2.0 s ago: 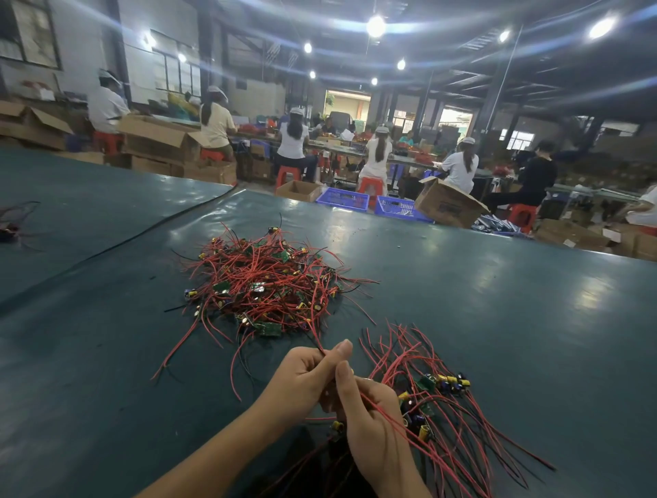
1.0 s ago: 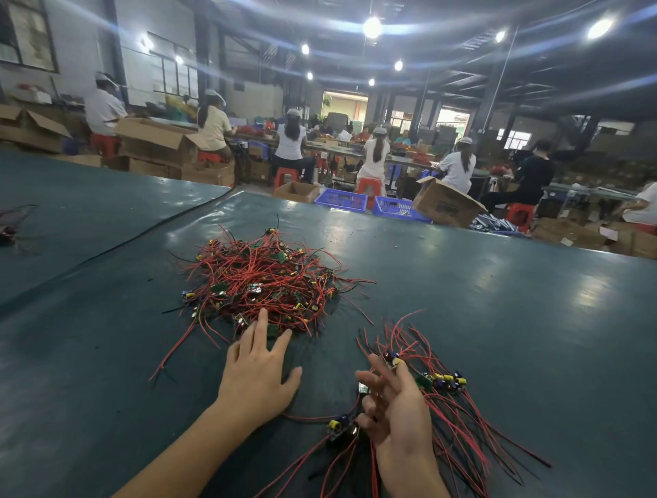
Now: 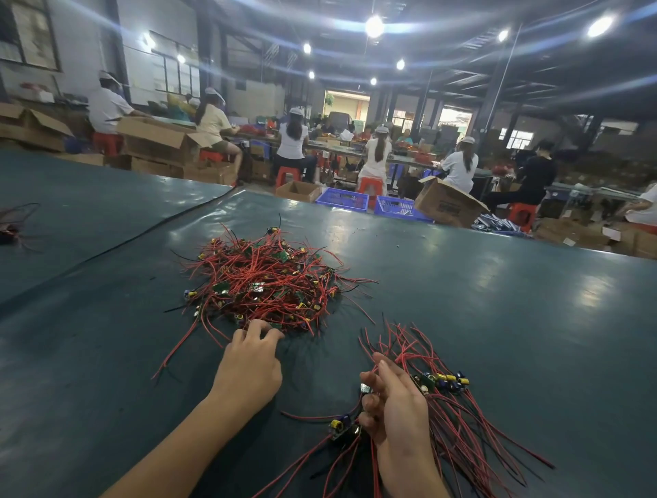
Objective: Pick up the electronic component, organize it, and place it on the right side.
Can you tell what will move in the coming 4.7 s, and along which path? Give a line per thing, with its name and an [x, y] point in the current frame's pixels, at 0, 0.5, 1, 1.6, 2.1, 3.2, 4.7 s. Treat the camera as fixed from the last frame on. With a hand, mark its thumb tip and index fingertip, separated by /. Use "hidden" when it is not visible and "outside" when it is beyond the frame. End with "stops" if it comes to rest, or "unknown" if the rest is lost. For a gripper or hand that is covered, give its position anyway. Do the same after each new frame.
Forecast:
small circuit board with red and black wires: hidden hidden hidden [282, 335] [345, 376] [349, 360] [336, 360]
left hand: [275, 349]/[282, 325] [292, 342]/[298, 338] [291, 347]/[282, 322] [295, 335]/[301, 327] [346, 374]/[351, 366] [340, 343]/[356, 348] [336, 330]/[353, 352]
right hand: [376, 362]/[368, 354] [365, 363]/[354, 360] [351, 366]/[340, 367] [351, 367]/[339, 367] [351, 358]/[331, 372] [359, 356]/[341, 352] [342, 359]/[328, 358]

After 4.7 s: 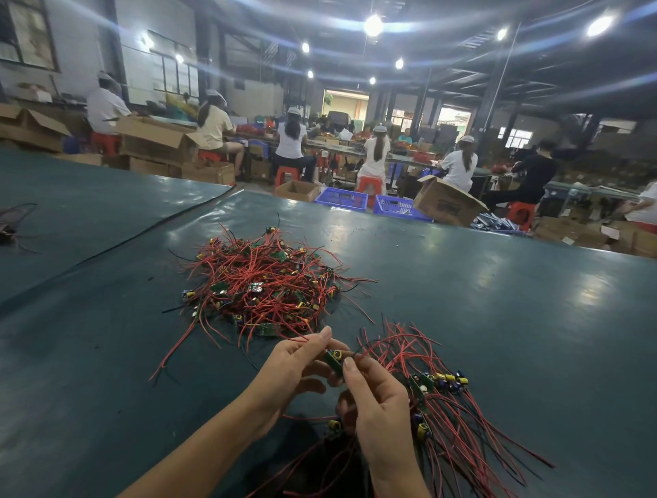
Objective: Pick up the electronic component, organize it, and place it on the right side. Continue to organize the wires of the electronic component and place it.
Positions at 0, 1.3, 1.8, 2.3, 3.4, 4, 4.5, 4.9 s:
small circuit board with red and black wires: [335, 360] [340, 367] [343, 368] [349, 373] [327, 338] [313, 337] [348, 359] [340, 369]
left hand: [334, 330]/[352, 352] [349, 347]/[355, 380] [351, 347]/[350, 386] [352, 363]/[339, 388] [338, 331]/[329, 354] [316, 307]/[323, 345] [348, 357]/[358, 365] [350, 347]/[363, 377]
right hand: [340, 360]/[326, 359] [345, 361]/[338, 362] [362, 350]/[354, 360] [364, 355]/[346, 354] [412, 350]/[396, 352] [384, 349]/[347, 353] [355, 357]/[341, 359] [347, 362]/[333, 364]

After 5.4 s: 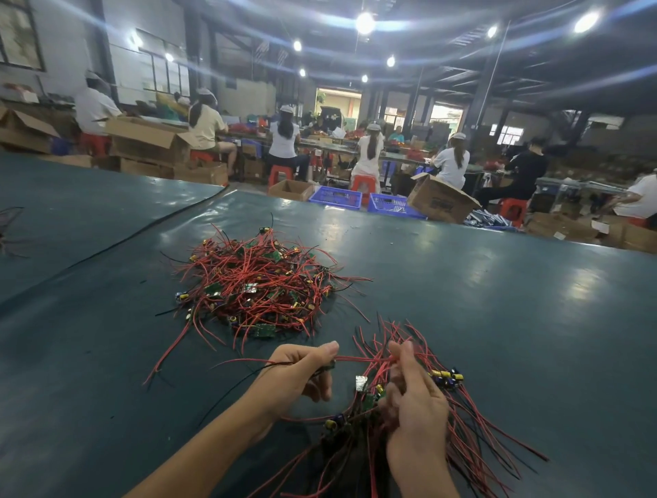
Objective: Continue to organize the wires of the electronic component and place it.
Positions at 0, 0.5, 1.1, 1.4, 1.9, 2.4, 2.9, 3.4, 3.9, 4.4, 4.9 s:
small circuit board with red and black wires: [324, 365] [401, 359] [355, 357] [348, 358] [344, 345] [387, 375] hidden hidden hidden hidden hidden
small circuit board with red and black wires: hidden hidden hidden hidden hidden hidden hidden hidden hidden [267, 342] [338, 384]
bundle of aligned red-wired circuit boards: [418, 406] [418, 406] [418, 406] [418, 406] [418, 406] [418, 406] [418, 406] [418, 406] [422, 404] [438, 402] [440, 400]
left hand: [346, 343]/[332, 390] [349, 359]/[328, 394] [350, 355]/[356, 370] [343, 348]/[346, 370] [329, 339]/[347, 351] [307, 354]/[313, 320] [288, 360]/[276, 316] [285, 342]/[270, 332] [292, 348]/[284, 338] [282, 336]/[280, 345] [346, 375]/[338, 391]
right hand: [399, 344]/[382, 346] [412, 349]/[401, 352] [370, 350]/[352, 349] [380, 347]/[369, 349] [400, 343]/[399, 337] [394, 352]/[403, 326] [376, 365]/[405, 324] [348, 376]/[344, 364] [334, 384]/[332, 373] [339, 374]/[339, 359] [327, 388]/[332, 350]

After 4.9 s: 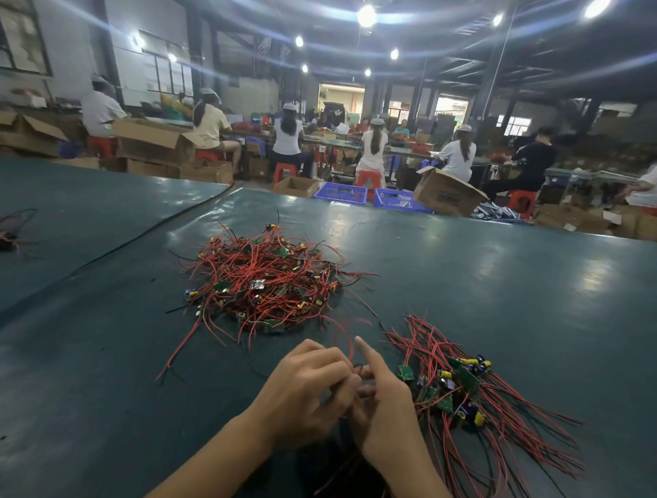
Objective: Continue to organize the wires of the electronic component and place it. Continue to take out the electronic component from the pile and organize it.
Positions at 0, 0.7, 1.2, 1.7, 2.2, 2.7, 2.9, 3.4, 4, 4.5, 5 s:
small circuit board with red and black wires: [347, 378] [340, 351] [315, 384] [331, 375] [350, 364] [360, 369] [359, 372] [350, 365] [351, 369] [337, 341] [295, 315]
left hand: [355, 368]/[348, 384] [333, 327]/[352, 343] [316, 335]/[326, 347] [333, 335]/[341, 349] [357, 352]/[358, 370] [366, 361]/[367, 377] [365, 362]/[367, 380] [363, 353]/[361, 373] [360, 358]/[359, 378] [334, 326]/[341, 348] [289, 303]/[310, 317]
right hand: [337, 381]/[340, 344] [364, 350]/[350, 350] [329, 398]/[318, 362] [341, 363]/[327, 359] [357, 349]/[344, 356] [373, 342]/[361, 349] [403, 338]/[391, 344] [353, 345]/[342, 361] [426, 336]/[414, 338] [421, 340]/[420, 336] [367, 359]/[370, 334]

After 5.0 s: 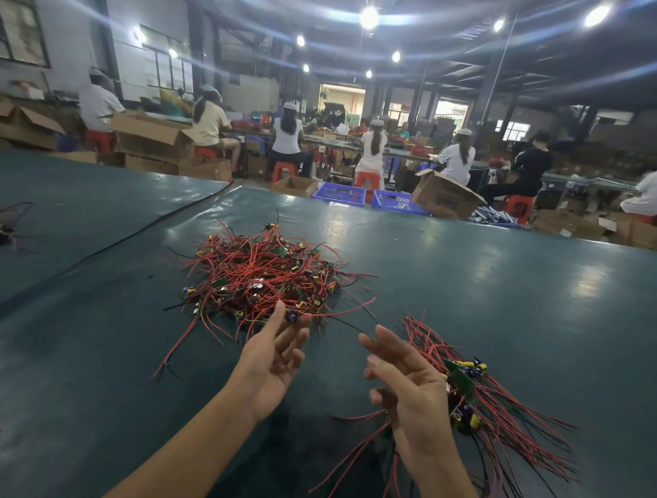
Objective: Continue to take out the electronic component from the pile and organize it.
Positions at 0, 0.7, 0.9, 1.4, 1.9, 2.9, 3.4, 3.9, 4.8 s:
small circuit board with red and black wires: [294, 315] [338, 358] [353, 350] [348, 363] [345, 364] [336, 357] [406, 367] hidden hidden
circuit board with black-sleeved yellow and purple wires: [271, 325] [271, 325] [271, 325] [271, 325] [271, 325] [271, 325] hidden hidden [335, 349]
left hand: [289, 303]/[309, 317] [349, 345]/[342, 381] [369, 375]/[369, 375] [364, 351]/[356, 387] [356, 354]/[352, 388] [360, 351]/[350, 381] [303, 345]/[302, 322] [284, 347]/[277, 306] [348, 350]/[346, 326]
right hand: [365, 361]/[369, 335] [349, 351]/[335, 365] [366, 348]/[351, 363] [381, 344]/[373, 339] [348, 352]/[339, 358] [351, 349]/[337, 351] [418, 340]/[404, 346] [367, 360]/[365, 353] [355, 352]/[339, 373]

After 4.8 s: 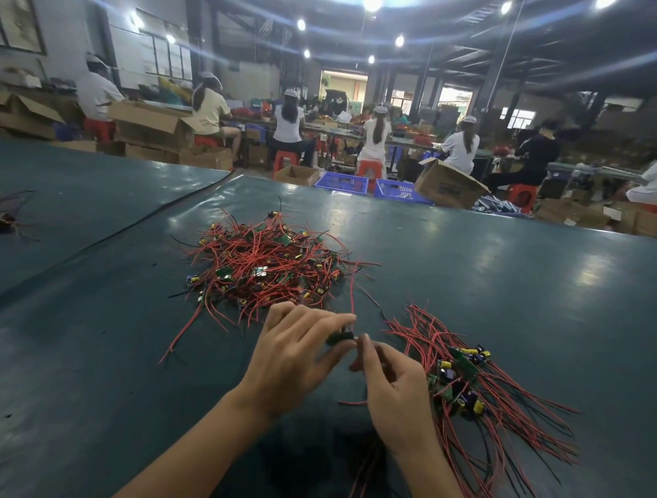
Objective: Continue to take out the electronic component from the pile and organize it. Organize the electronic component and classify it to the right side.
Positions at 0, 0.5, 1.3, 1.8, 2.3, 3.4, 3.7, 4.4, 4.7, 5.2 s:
circuit board with black-sleeved yellow and purple wires: [341, 335] [367, 346] [346, 347] [344, 350] [335, 348] [337, 328] [340, 328] [332, 341] [342, 350] [340, 343]
left hand: [354, 337]/[351, 313] [369, 369]/[353, 370] [327, 327]/[323, 369] [347, 352]/[344, 369] [334, 342]/[333, 372] [283, 314]/[297, 330] [287, 316]/[299, 334] [318, 337]/[342, 341] [359, 387]/[359, 337] [333, 335]/[342, 340]
right hand: [360, 338]/[345, 359] [377, 333]/[367, 335] [359, 351]/[350, 347] [360, 364]/[348, 357] [385, 350]/[367, 350] [388, 335]/[370, 339] [392, 333]/[374, 340] [378, 334]/[362, 350] [385, 337]/[371, 354] [380, 332]/[367, 353]

